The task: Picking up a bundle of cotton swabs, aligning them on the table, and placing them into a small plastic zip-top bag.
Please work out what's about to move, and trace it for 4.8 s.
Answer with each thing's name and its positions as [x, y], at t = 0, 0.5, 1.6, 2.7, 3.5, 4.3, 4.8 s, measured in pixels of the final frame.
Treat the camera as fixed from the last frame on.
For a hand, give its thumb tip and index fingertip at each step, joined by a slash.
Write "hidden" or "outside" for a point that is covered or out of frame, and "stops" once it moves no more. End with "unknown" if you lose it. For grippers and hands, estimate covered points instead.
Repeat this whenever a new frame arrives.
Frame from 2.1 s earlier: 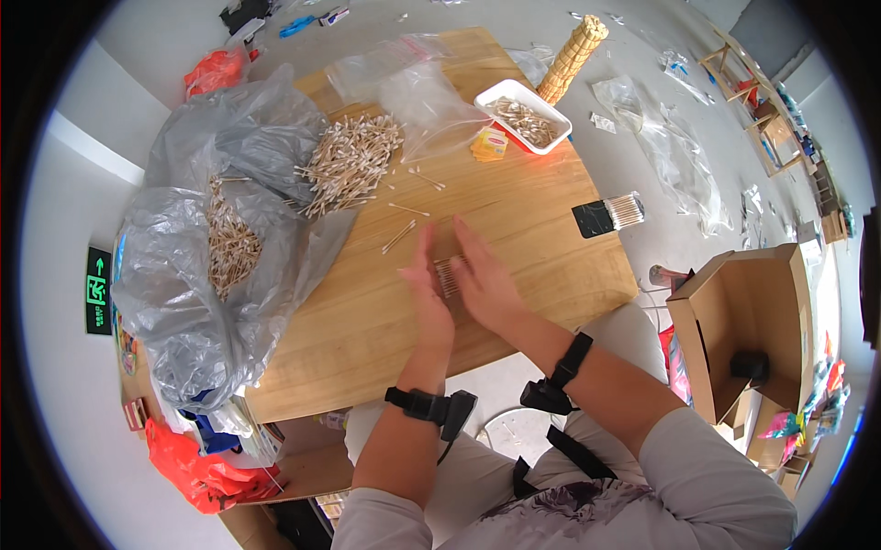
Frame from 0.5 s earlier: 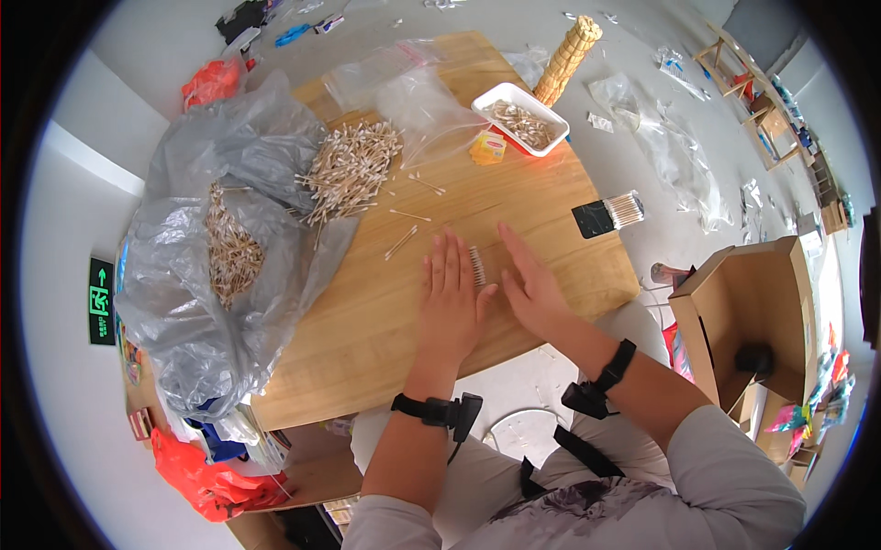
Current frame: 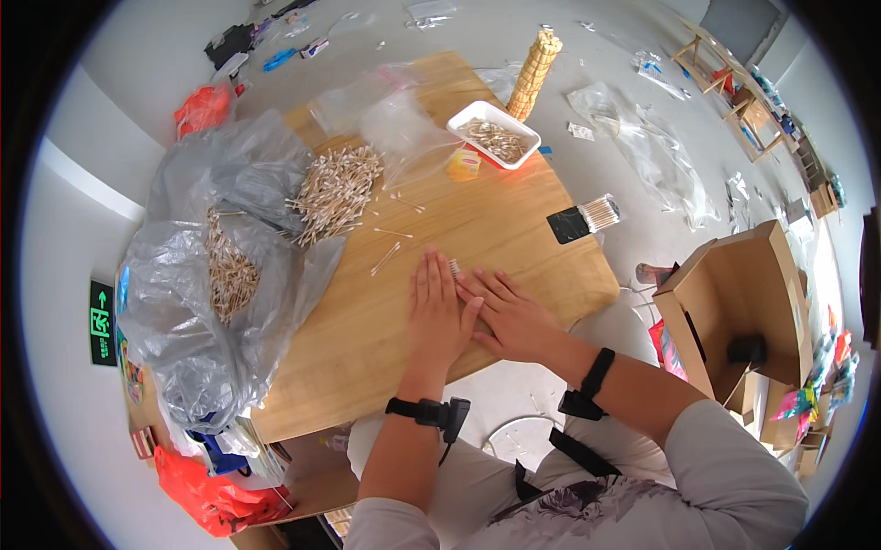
bundle of cotton swabs: [446, 275] [443, 279] [516, 253] [568, 224] [589, 214] [598, 212] [600, 211]
left hand: [479, 298]/[442, 259] [476, 303]/[437, 265] [530, 282]/[500, 240] [600, 244]/[558, 209] [551, 207]/[546, 189] [561, 217]/[553, 197] [559, 218]/[547, 197]
right hand: [474, 333]/[462, 285] [468, 335]/[456, 285] [600, 219]/[591, 221] [591, 204]/[583, 199] stops

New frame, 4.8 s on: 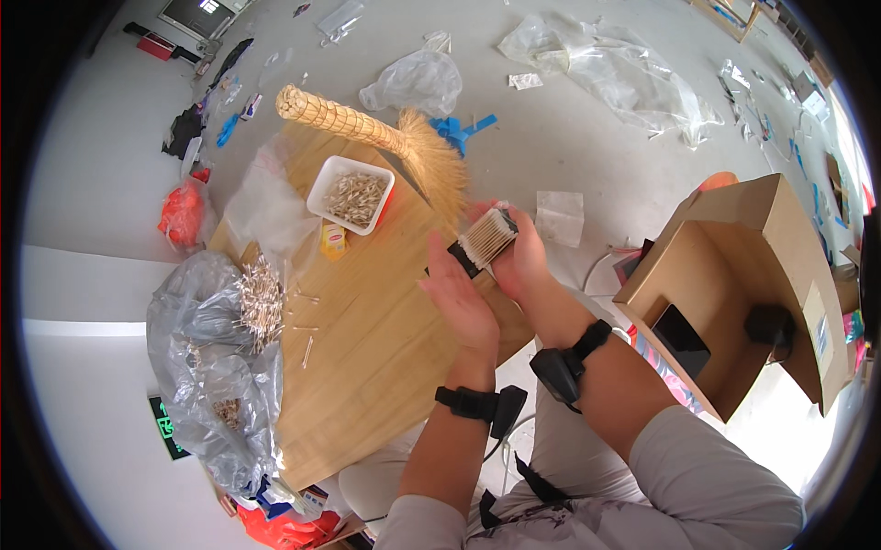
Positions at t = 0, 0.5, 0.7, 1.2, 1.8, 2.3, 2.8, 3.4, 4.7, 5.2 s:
bundle of cotton swabs: hidden hidden hidden hidden [261, 333] [309, 344] [359, 342] [368, 364] stops
left hand: [420, 280]/[431, 234] [385, 280]/[392, 240] [336, 309]/[323, 290] [268, 319]/[252, 298] [268, 328]/[262, 321] [325, 353]/[292, 332] [379, 368]/[352, 334] [380, 370]/[344, 333] [327, 325]/[308, 298] [316, 334]/[317, 317]
right hand: [507, 211]/[491, 202] [533, 204]/[528, 190] [500, 224]/[485, 217] [415, 300]/[408, 304] [415, 292]/[406, 298] [411, 293]/[405, 297] [409, 304]/[399, 303] [396, 360]/[377, 349] [386, 324]/[387, 320] [384, 322]/[387, 320]

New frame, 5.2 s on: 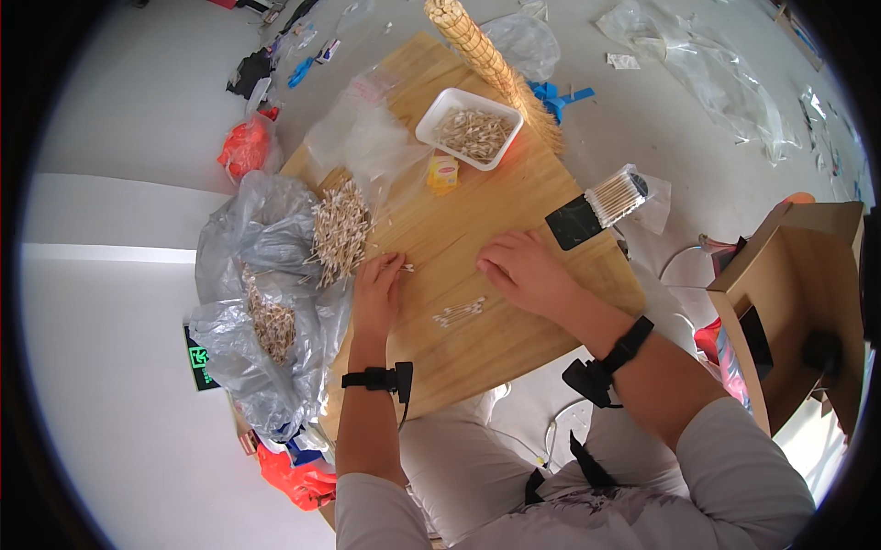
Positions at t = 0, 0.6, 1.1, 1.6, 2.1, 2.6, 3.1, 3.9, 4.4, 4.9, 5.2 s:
bundle of cotton swabs: [458, 312] [458, 312] [457, 317] [458, 317] [460, 305] [455, 290] [462, 287] [469, 279] [460, 282] [456, 274] [458, 289]
left hand: [397, 274]/[402, 255] [439, 283]/[436, 280] [430, 330]/[435, 314] [451, 392]/[448, 376] [450, 377]/[444, 358] [406, 317]/[398, 302] [493, 302]/[465, 269] [496, 299]/[466, 265] [508, 305]/[467, 272] [500, 295]/[460, 260] [506, 311]/[468, 276]
right hand: [486, 268]/[488, 267] [489, 265]/[489, 266] [491, 264]/[490, 263] [481, 315]/[464, 284] [462, 330]/[453, 280] [464, 310]/[440, 266] [525, 280]/[505, 240] [526, 282]/[508, 248] stops

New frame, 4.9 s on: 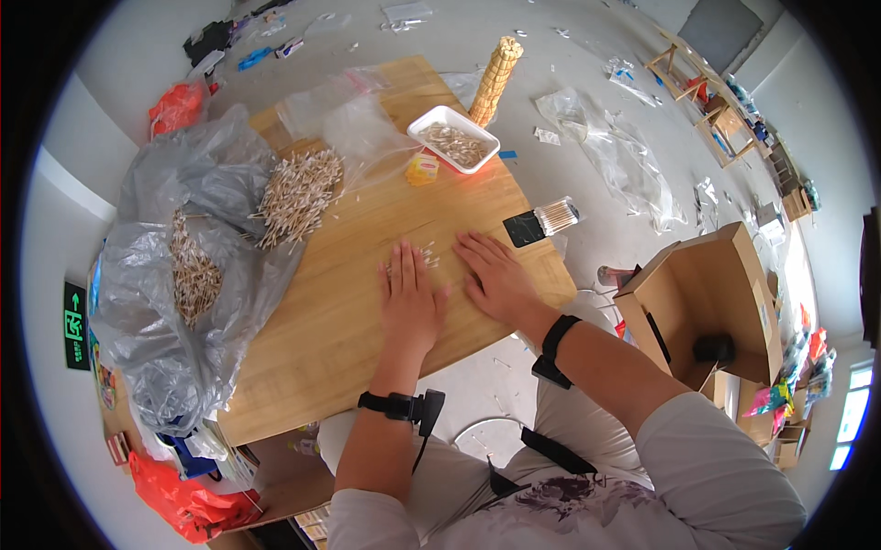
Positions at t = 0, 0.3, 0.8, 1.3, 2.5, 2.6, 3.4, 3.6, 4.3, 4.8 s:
left hand: [444, 288]/[414, 250] [449, 303]/[421, 264] [423, 289]/[404, 244] [439, 294]/[414, 259] [433, 299]/[425, 264] [433, 300]/[425, 264] [417, 288]/[400, 245] [408, 279]/[405, 248] [411, 271]/[405, 246] [412, 279]/[402, 247]

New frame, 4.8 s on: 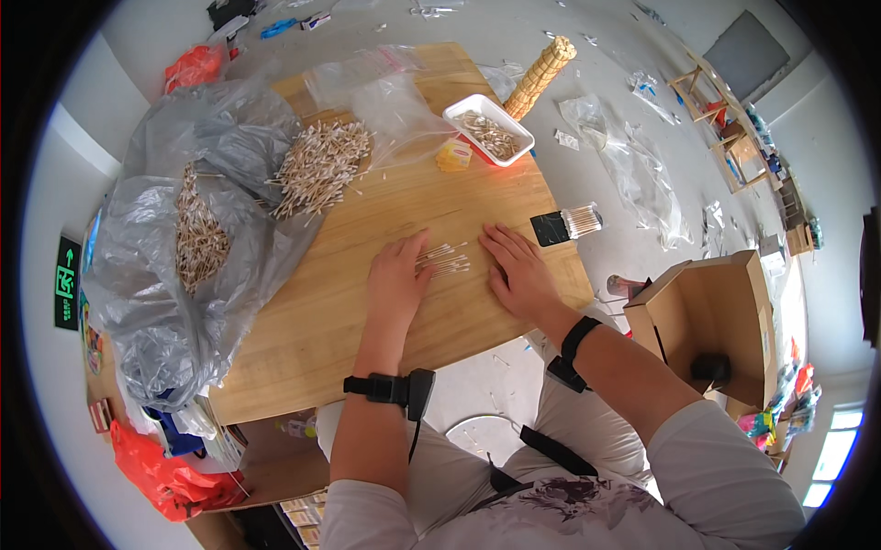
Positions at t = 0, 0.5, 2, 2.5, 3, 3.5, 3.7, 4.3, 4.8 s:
a few cotton swabs: hidden hidden hidden hidden [356, 195] [433, 215] [400, 200] [388, 204] [429, 234]
left hand: [432, 266]/[426, 232] [433, 267]/[428, 233] [449, 275]/[441, 244] [453, 279]/[443, 251] [452, 280]/[445, 250] [442, 272]/[439, 251] [441, 270]/[438, 252] [438, 268]/[435, 253] [419, 260]/[413, 229]
right hand: [496, 270]/[487, 238] [496, 271]/[487, 238] [510, 241]/[498, 224] [350, 205]/[339, 195] [359, 196]/[358, 190] [436, 216]/[438, 212] [406, 190]/[409, 190] [401, 211]/[407, 205] [446, 230]/[444, 222]

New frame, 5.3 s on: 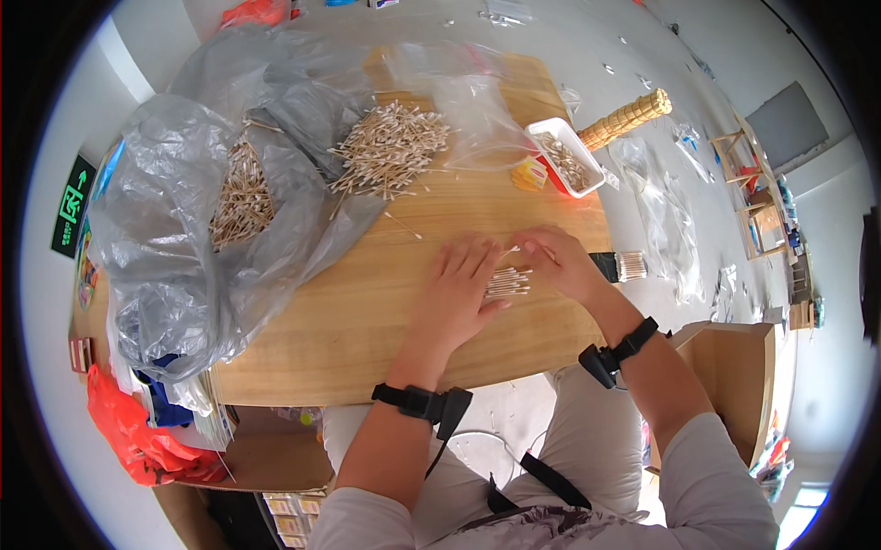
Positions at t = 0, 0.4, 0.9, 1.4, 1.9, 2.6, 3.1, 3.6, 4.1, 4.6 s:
bundle of cotton swabs: [507, 282] [505, 280] [494, 276] [488, 274] [494, 276] [496, 280] [495, 280] [488, 281] [480, 284] [496, 279]
left hand: [496, 292]/[493, 243] [494, 301]/[502, 256] [508, 308]/[497, 261] [496, 291]/[486, 247] [498, 294]/[496, 254] [489, 297]/[493, 259] [463, 256]/[463, 233] [450, 255]/[473, 228] unknown
right hand: [525, 254]/[516, 242] [545, 277]/[533, 260] [540, 295]/[538, 266] [536, 297]/[533, 268] [539, 293]/[536, 265] [549, 255]/[525, 235] [537, 255]/[518, 234] [505, 262]/[504, 234] [465, 302]/[478, 251] [531, 254]/[517, 228]

